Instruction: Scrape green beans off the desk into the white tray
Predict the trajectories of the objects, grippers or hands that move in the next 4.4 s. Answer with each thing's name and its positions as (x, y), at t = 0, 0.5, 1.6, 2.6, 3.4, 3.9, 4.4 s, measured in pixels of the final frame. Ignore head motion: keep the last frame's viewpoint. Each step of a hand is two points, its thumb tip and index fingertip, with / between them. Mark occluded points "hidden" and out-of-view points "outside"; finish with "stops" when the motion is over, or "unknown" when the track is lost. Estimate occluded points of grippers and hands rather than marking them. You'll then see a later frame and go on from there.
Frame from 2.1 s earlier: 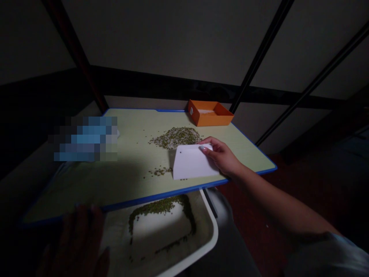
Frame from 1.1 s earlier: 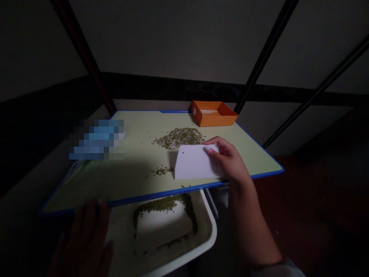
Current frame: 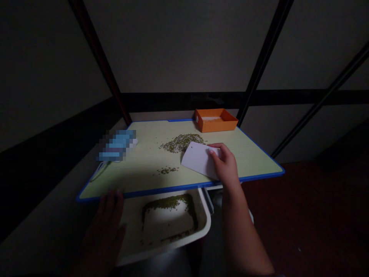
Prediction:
white plastic scraper: (202, 159) (197, 162) (197, 167) (200, 164) (196, 166) stops
right hand: (209, 150)/(208, 148) (205, 152)/(204, 150) (206, 156)/(205, 154) (210, 153)/(208, 152) (203, 155)/(203, 154) stops

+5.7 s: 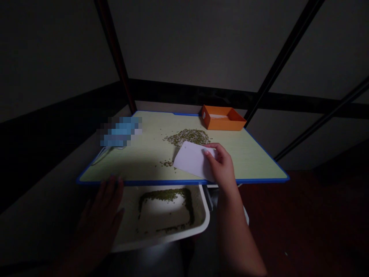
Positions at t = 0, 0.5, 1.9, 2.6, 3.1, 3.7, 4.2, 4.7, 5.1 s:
white plastic scraper: (195, 159) (191, 160) (190, 160) (196, 161) (180, 165) (196, 160) (185, 159) stops
right hand: (205, 151)/(204, 149) (201, 150)/(200, 149) (201, 151)/(200, 149) (206, 150)/(206, 148) (191, 162)/(186, 156) (208, 151)/(205, 148) (196, 151)/(193, 148) stops

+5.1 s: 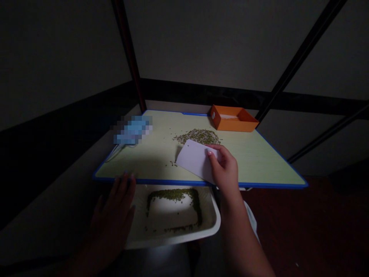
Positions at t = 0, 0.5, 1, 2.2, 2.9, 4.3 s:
white plastic scraper: (197, 160) (197, 159) (196, 160) (194, 160) (193, 159) (182, 155)
right hand: (209, 151)/(205, 149) (209, 151)/(206, 148) (208, 151)/(206, 149) (206, 151)/(203, 149) (206, 151)/(203, 148) (191, 147)/(190, 144)

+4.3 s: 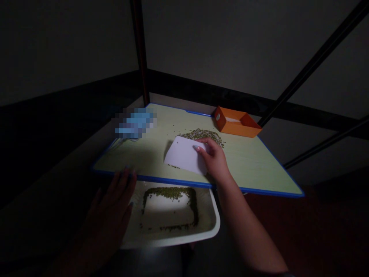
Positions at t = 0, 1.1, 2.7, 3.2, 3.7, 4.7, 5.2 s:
white plastic scraper: (186, 155) (186, 163) (218, 159) (209, 162) (208, 162) (220, 161) (221, 160)
left hand: (128, 201)/(134, 177) (128, 201)/(134, 176) (109, 206)/(129, 178) unknown
right hand: (196, 147)/(195, 144) (194, 152)/(192, 150) (228, 150)/(223, 148) (218, 152)/(215, 150) (221, 152)/(218, 151) (235, 153)/(230, 151) (235, 153)/(231, 151)

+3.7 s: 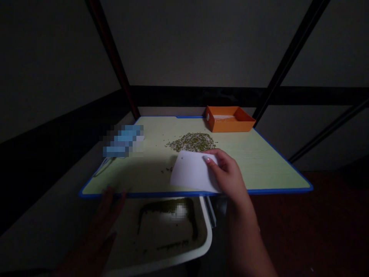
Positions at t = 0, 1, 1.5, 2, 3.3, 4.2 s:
white plastic scraper: (194, 171) (209, 166) (211, 165) (207, 165) (188, 180) (202, 169)
right hand: (206, 158)/(203, 156) (222, 156)/(218, 154) (223, 155)/(220, 153) (220, 155)/(217, 153) (200, 165)/(197, 164) (216, 164)/(213, 158)

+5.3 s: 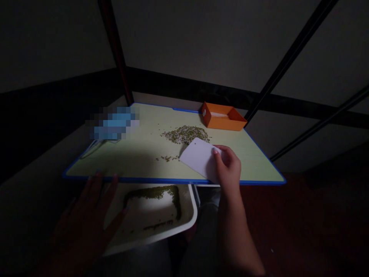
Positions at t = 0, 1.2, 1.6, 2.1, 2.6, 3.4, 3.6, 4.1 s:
white plastic scraper: (201, 158) (191, 158) (191, 157) (190, 158) (188, 158) (179, 157) (174, 158) (168, 162)
left hand: (119, 210)/(115, 181) (119, 210)/(115, 181) (119, 210)/(115, 182) (119, 212)/(115, 182) (119, 210)/(115, 181) (115, 211)/(116, 182) (111, 211)/(114, 183) (112, 212)/(115, 185)
right hand: (215, 150)/(213, 149) (205, 149)/(203, 147) (205, 148)/(204, 147) (204, 149)/(203, 148) (201, 149)/(200, 148) (192, 149)/(190, 145) (188, 149)/(185, 146) (181, 151)/(176, 147)

